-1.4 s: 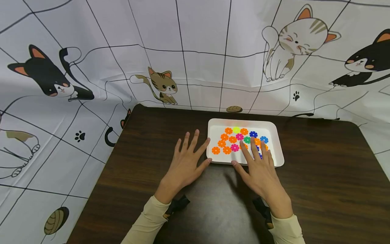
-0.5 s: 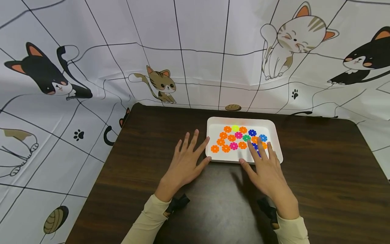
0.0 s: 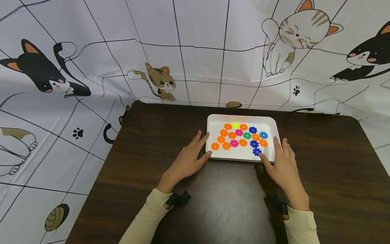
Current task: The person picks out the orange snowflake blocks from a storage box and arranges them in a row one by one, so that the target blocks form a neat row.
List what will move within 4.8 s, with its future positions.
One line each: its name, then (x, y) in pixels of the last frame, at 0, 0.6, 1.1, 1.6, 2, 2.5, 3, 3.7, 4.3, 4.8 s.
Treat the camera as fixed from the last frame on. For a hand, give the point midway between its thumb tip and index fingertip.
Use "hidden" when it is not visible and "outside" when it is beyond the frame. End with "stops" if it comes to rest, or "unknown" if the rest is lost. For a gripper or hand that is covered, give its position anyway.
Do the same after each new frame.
white rectangular tray: (243, 138) (233, 139) (223, 140) (219, 139) (215, 140) stops
orange snowflake block: (263, 143) (263, 143) (263, 143) (263, 143) (263, 143) (236, 142) (235, 143) (241, 139) (250, 138) (258, 135)
left hand: (207, 143) (197, 137) (189, 137) (185, 133) (186, 131) (184, 131) (183, 131) (180, 132) stops
right hand: (264, 146) (258, 147) (249, 148) (242, 146) (239, 146) (239, 146) (239, 146) (244, 142) (250, 139) (257, 136)

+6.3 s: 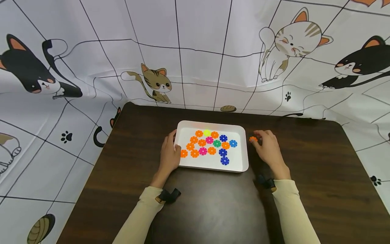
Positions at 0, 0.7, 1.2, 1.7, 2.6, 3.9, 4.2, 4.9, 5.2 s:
orange snowflake block: (225, 145) (225, 145) (225, 145) (225, 143) (224, 143) (236, 134) (247, 133) (257, 135) (259, 136)
right hand: (250, 137) (232, 139) (224, 144) (222, 145) (222, 143) (233, 135) (244, 134) (253, 135) (255, 136)

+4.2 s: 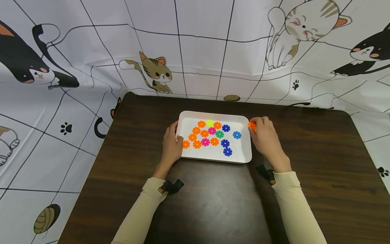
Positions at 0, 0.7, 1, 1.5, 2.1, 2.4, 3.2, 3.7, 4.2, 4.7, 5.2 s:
orange snowflake block: (252, 125) (261, 127) (263, 128) (267, 130) stops
right hand: (248, 125) (257, 127) (260, 128) (263, 130) (263, 130) (263, 129) (247, 126) (233, 132) (218, 142) (212, 143) (211, 144)

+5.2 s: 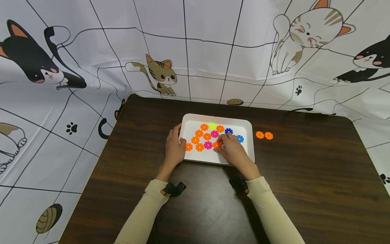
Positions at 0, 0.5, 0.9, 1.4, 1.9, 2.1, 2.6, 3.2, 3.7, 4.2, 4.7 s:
orange snowflake block: (217, 144) (218, 144) (222, 142) (235, 137) (246, 135) (252, 135) (264, 134) (273, 137) (277, 137) stops
right hand: (214, 146) (216, 145) (220, 143) (232, 138) (244, 136) (249, 135) (261, 135) (268, 137) (272, 137) stops

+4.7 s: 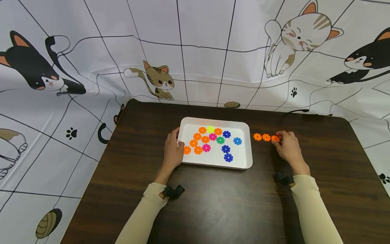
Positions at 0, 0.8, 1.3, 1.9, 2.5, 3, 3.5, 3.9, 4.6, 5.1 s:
right hand: (271, 137) (263, 130) (251, 127) (234, 128) (222, 134) (214, 134) (215, 134) (215, 136) stops

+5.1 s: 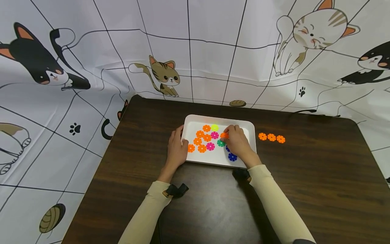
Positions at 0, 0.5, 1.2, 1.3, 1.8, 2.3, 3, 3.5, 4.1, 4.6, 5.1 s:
orange snowflake block: (224, 136) (224, 136) (234, 134) (236, 134) (248, 133) (260, 132) (280, 134) (290, 138) stops
right hand: (221, 136) (223, 134) (235, 133) (237, 132) (249, 132) (262, 131) (282, 134) (291, 137) (293, 139) (294, 141) (287, 138)

